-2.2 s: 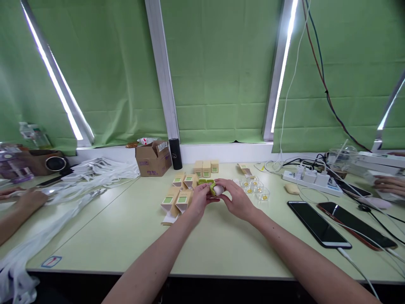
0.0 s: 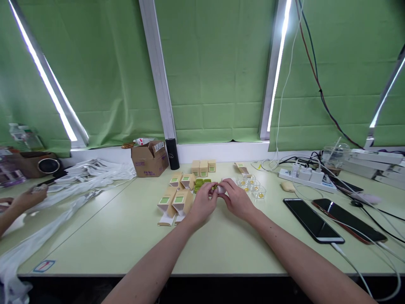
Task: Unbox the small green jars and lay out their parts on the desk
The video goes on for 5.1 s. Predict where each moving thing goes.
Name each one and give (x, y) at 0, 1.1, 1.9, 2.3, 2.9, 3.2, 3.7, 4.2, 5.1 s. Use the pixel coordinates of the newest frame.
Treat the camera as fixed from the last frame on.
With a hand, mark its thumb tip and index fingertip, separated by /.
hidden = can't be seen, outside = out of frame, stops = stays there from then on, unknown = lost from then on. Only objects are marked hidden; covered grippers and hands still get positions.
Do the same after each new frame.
small green square jar: (214, 190) (216, 193) (222, 189) (222, 189) hidden hidden hidden (222, 188) (221, 187)
pale pink jar cap: (221, 190) (217, 188) (218, 188) (219, 188) (221, 191) (221, 191) (220, 190) (218, 189) (209, 180)
left hand: (217, 189)/(220, 185) (215, 187)/(218, 184) (217, 190)/(221, 184) (216, 191)/(222, 184) (219, 193)/(225, 184) (219, 193)/(225, 185) (216, 193)/(224, 186) (217, 192)/(222, 185) (210, 183)/(210, 176)

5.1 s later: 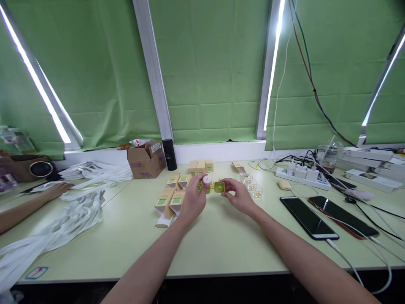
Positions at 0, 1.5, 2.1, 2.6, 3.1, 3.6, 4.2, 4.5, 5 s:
small green square jar: (219, 187) (215, 211) (215, 211) (215, 211) (215, 211) (215, 211) (216, 193) (218, 187) (216, 186)
pale pink jar cap: (206, 180) (217, 187) (233, 184) (234, 189) (234, 188) hidden hidden hidden hidden
left hand: (208, 183)/(208, 176) (220, 189)/(214, 186) (210, 183)/(209, 185) (210, 184)/(210, 186) (211, 186)/(210, 187) (208, 184)/(209, 191) (210, 191)/(212, 184) (216, 191)/(217, 183) (214, 186)/(213, 183)
right hand: (223, 194)/(220, 184) (221, 192)/(219, 184) (238, 187)/(235, 182) (237, 192)/(234, 186) (238, 191)/(233, 185) (219, 213)/(215, 199) (217, 195)/(214, 191) (223, 185)/(219, 186) (218, 196)/(218, 181)

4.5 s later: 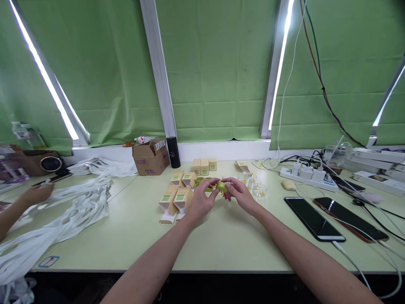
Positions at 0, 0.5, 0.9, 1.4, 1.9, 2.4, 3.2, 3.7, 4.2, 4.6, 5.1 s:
left hand: (219, 189)/(220, 182) (217, 184)/(216, 181) (218, 186)/(219, 187) (218, 188)/(220, 185) (217, 189)/(219, 191) (218, 190)/(220, 193) (220, 191)/(221, 182) stops
right hand: (226, 184)/(222, 184) (221, 195)/(222, 179) (222, 190)/(224, 182) (225, 185)/(222, 182) (224, 185)/(221, 187) (225, 186)/(221, 189) (225, 192)/(221, 184) (225, 192)/(219, 187) (227, 189)/(221, 191) (229, 188)/(225, 192) (228, 187)/(225, 192)

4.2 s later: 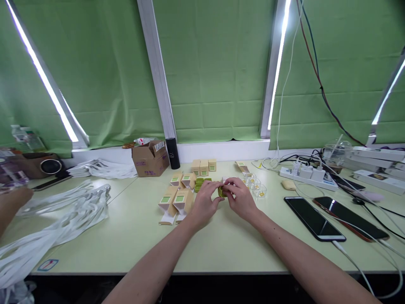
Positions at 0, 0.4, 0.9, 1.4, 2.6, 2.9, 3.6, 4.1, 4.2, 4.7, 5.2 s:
small green square jar: (222, 192) (222, 192) (222, 189) (221, 189) (209, 181) (206, 179) (207, 179) (212, 179) (213, 181) (217, 183) (211, 184)
left hand: (221, 197)/(225, 185) (222, 197)/(225, 184) (220, 194)/(223, 183) (220, 194)/(222, 183) (208, 187)/(206, 175) (206, 184)/(203, 173) (209, 179)/(205, 176) (208, 177)/(212, 183) (208, 177)/(213, 185) (212, 179)/(218, 186) (212, 182)/(211, 185)
right hand: (227, 190)/(220, 192) (228, 189)/(224, 192) (228, 188)/(224, 192) (228, 188)/(225, 193) (227, 188)/(224, 192) (224, 191)/(222, 194) (228, 187)/(225, 189) (222, 189)/(220, 178) (221, 189)/(221, 177) (219, 190)/(220, 181) (220, 190)/(220, 184)

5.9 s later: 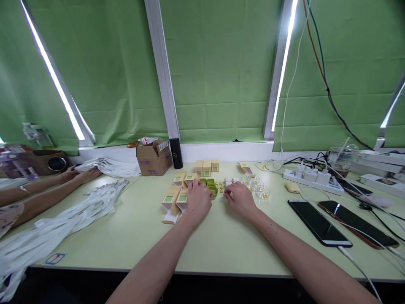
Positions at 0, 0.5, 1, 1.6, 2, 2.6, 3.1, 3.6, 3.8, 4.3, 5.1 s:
small tan carton with green label: (215, 165) (215, 165) (215, 165) (215, 165) (215, 165) (215, 165) (214, 165) (214, 164) (218, 161) (222, 198) (224, 199)
left hand: (209, 194)/(211, 200) (210, 196)/(211, 203) (212, 197)/(213, 202) (215, 188)/(217, 195) (220, 201)/(222, 205) (221, 203)/(224, 204) (219, 201)/(222, 205) (218, 198)/(221, 203) (212, 190)/(217, 186) (220, 204)/(223, 185) (210, 202)/(220, 186)
right hand: (227, 194)/(226, 196) (227, 195)/(226, 199) (227, 196)/(226, 199) (233, 187)/(229, 190) (241, 171)/(240, 172) (222, 168)/(220, 163) (219, 169)/(217, 162) (220, 166)/(217, 160) (222, 164)/(224, 157) (230, 203)/(229, 190) (234, 204)/(231, 189)

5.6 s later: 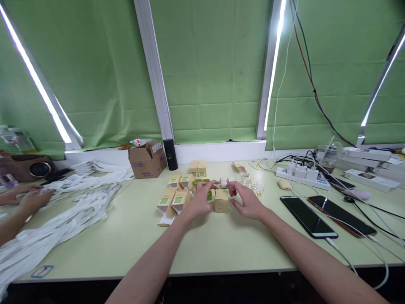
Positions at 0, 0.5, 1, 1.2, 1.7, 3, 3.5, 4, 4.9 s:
small tan carton with green label: (221, 200) (224, 200) (219, 190) (219, 188) (222, 190) (223, 194) (223, 192) (224, 190) (221, 187)
left hand: (211, 206)/(218, 185) (225, 211)/(218, 197) (220, 196)/(216, 186) (216, 194)/(216, 188) (219, 196)/(221, 191) (224, 202)/(223, 190) (223, 201)/(222, 188) (222, 199)/(224, 187) (219, 195)/(219, 177)
right hand: (234, 201)/(227, 189) (234, 196)/(230, 185) (231, 195)/(229, 183) (228, 199)/(228, 184) (229, 197)/(229, 183) (230, 194)/(230, 184) (238, 186)/(237, 180) (241, 183)/(239, 176) (237, 188)/(233, 185)

